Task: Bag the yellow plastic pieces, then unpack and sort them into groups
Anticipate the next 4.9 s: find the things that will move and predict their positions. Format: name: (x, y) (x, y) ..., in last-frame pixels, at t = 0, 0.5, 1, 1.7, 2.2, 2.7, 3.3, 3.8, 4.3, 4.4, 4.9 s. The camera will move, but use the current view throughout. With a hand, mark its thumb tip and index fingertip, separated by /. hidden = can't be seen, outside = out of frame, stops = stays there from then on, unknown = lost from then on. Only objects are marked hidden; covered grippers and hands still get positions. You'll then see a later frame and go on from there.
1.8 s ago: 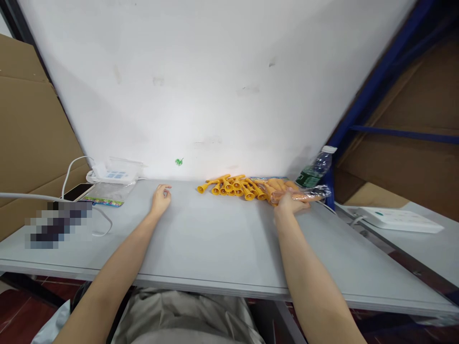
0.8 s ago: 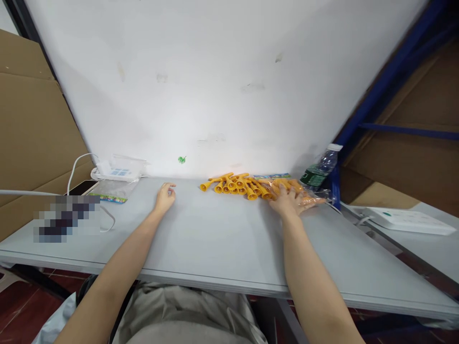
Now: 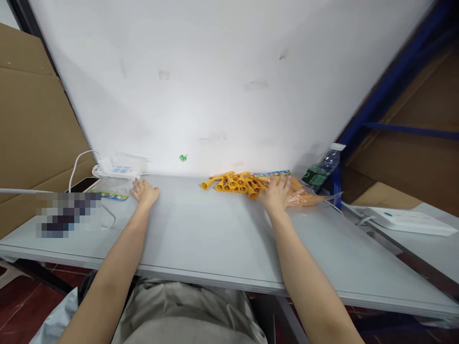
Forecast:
clear bag with colorful header: (113, 188) (113, 188) (110, 188) (172, 159) (181, 179) (178, 181) (173, 184) stops
yellow plastic toy foot: (209, 183) (209, 183) (209, 183) (209, 183) (209, 183) (209, 183) (206, 183) (210, 182) (211, 177) (205, 183) (206, 191)
left hand: (156, 189)/(146, 180) (144, 190)/(138, 186) (128, 191)/(130, 189) (165, 181)/(172, 182) (161, 191)/(169, 189) (158, 193)/(164, 191) (159, 191)/(157, 190) (162, 192)/(156, 189) (164, 192)/(157, 188) (164, 192)/(157, 188) (168, 189)/(169, 184)
right hand: (264, 189)/(269, 176) (232, 193)/(226, 183) (233, 193)/(227, 185) (230, 196)/(223, 188) (229, 196)/(222, 188) (229, 196)/(222, 188) (206, 189)/(201, 182) (214, 192)/(213, 187) (216, 186)/(216, 181) (214, 190)/(212, 184) (217, 195)/(215, 188)

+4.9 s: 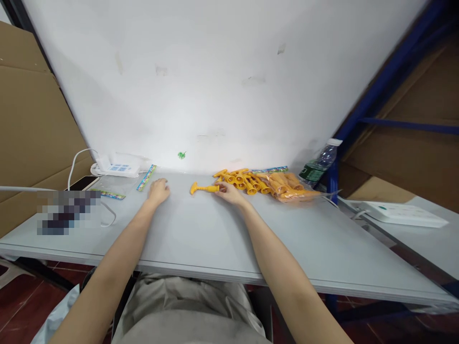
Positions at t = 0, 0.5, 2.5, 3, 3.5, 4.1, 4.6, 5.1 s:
clear bag with colorful header: (171, 183) (170, 184) (185, 188) stops
yellow plastic toy foot: (204, 188) (205, 189) (187, 186) (177, 187) stops
left hand: (167, 187)/(168, 182) (190, 189)/(187, 188) (164, 187)/(167, 187) (161, 182)/(165, 185) (156, 180)/(164, 180) unknown
right hand: (215, 192)/(213, 185) (214, 195)/(213, 186) (198, 193)/(200, 193) (186, 191)/(188, 189) (182, 193)/(182, 188) (206, 187)/(204, 187) (220, 181)/(218, 181) (220, 183)/(219, 184)

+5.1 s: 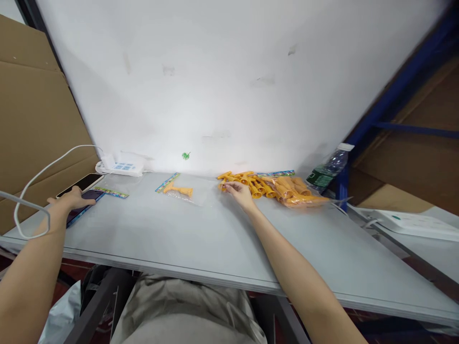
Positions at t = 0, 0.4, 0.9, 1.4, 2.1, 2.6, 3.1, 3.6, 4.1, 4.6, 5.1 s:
yellow plastic toy foot: (178, 189) (178, 189) (182, 190) (174, 191) (178, 194) (183, 197) (184, 199) (184, 198) (184, 197) (181, 196) (180, 195)
yellow plastic toy foot: hidden hidden hidden (225, 186) (219, 186) (206, 189) (195, 189) (189, 185) (187, 183) stops
left hand: (94, 197)/(80, 194) (96, 196)/(81, 192) (175, 191)/(177, 186) (172, 184)/(170, 191) (177, 188)/(175, 187) (182, 190)/(176, 183) (185, 190)/(180, 184) unknown
right hand: (224, 185)/(223, 186) (240, 177)/(238, 176) (224, 184)/(223, 181) (228, 185)/(227, 180) (228, 190)/(225, 184) (209, 194)/(210, 190) (202, 197)/(202, 190) (196, 192)/(198, 190) (192, 194)/(193, 195) (189, 198)/(185, 194) (230, 181)/(221, 178)

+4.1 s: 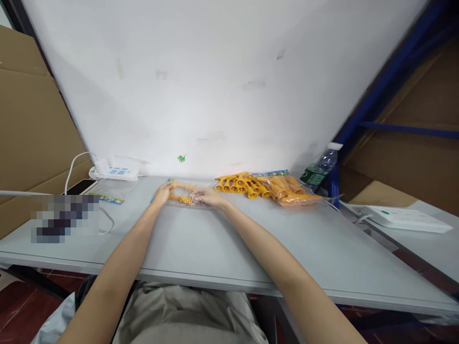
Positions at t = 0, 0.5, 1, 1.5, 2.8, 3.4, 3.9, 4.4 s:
yellow plastic toy foot: (181, 200) (178, 199) (177, 198) (172, 201) stops
yellow plastic toy foot: (184, 186) (182, 186) (180, 186) (174, 187) stops
yellow plastic toy foot: hidden hidden (220, 187) (213, 188) (194, 190) (190, 192) (180, 186) (179, 185)
left hand: (171, 185)/(174, 182) (167, 187)/(173, 185) (169, 192)/(172, 187) (167, 190)/(171, 185) (169, 192)/(174, 189) (163, 191)/(164, 185) (164, 191)/(164, 188) (165, 190)/(167, 182)
right hand: (189, 197)/(190, 198) (186, 201)/(182, 197) (226, 183)/(217, 179) (220, 189)/(210, 186) (199, 192)/(197, 192) (203, 193)/(204, 193) (195, 194)/(190, 190) (216, 184)/(209, 182)

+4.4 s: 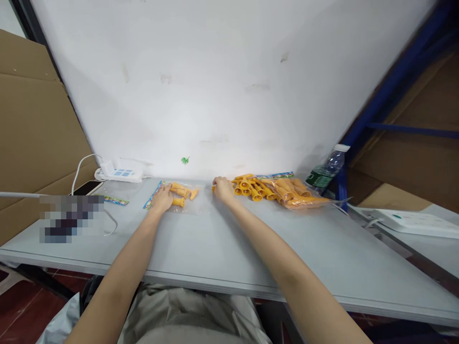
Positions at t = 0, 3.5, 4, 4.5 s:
yellow plastic toy foot: (216, 188) (213, 197) (200, 198) (188, 198)
left hand: (169, 192)/(170, 184) (165, 189)/(165, 185) (176, 186)/(181, 188) (180, 187)/(181, 189)
right hand: (219, 186)/(212, 185) (220, 201)/(219, 200) unknown

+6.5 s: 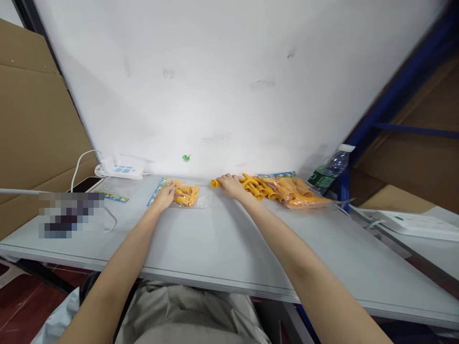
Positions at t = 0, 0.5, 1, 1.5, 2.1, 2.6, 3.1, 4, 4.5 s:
clear bag with colorful header: (181, 195) (182, 195) (182, 194) (183, 195) (183, 195) (187, 204) (189, 211) (194, 214) (194, 215)
yellow plastic toy foot: (217, 183) (203, 193) (189, 192) (187, 191) hidden hidden hidden hidden hidden
left hand: (174, 188)/(178, 183) (172, 186)/(176, 182) (170, 182)/(175, 180) (173, 187)/(175, 180) (172, 187)/(175, 180) (176, 185)/(177, 189) (188, 187)/(184, 188) (187, 188)/(185, 190) (181, 194)/(181, 193)
right hand: (222, 186)/(216, 182) (209, 197)/(206, 196) (198, 196)/(195, 195) (205, 193)/(200, 192) (207, 198)/(199, 198) (216, 189)/(215, 187) (213, 189)/(216, 192) (212, 193)/(213, 190) (218, 196)/(216, 197)

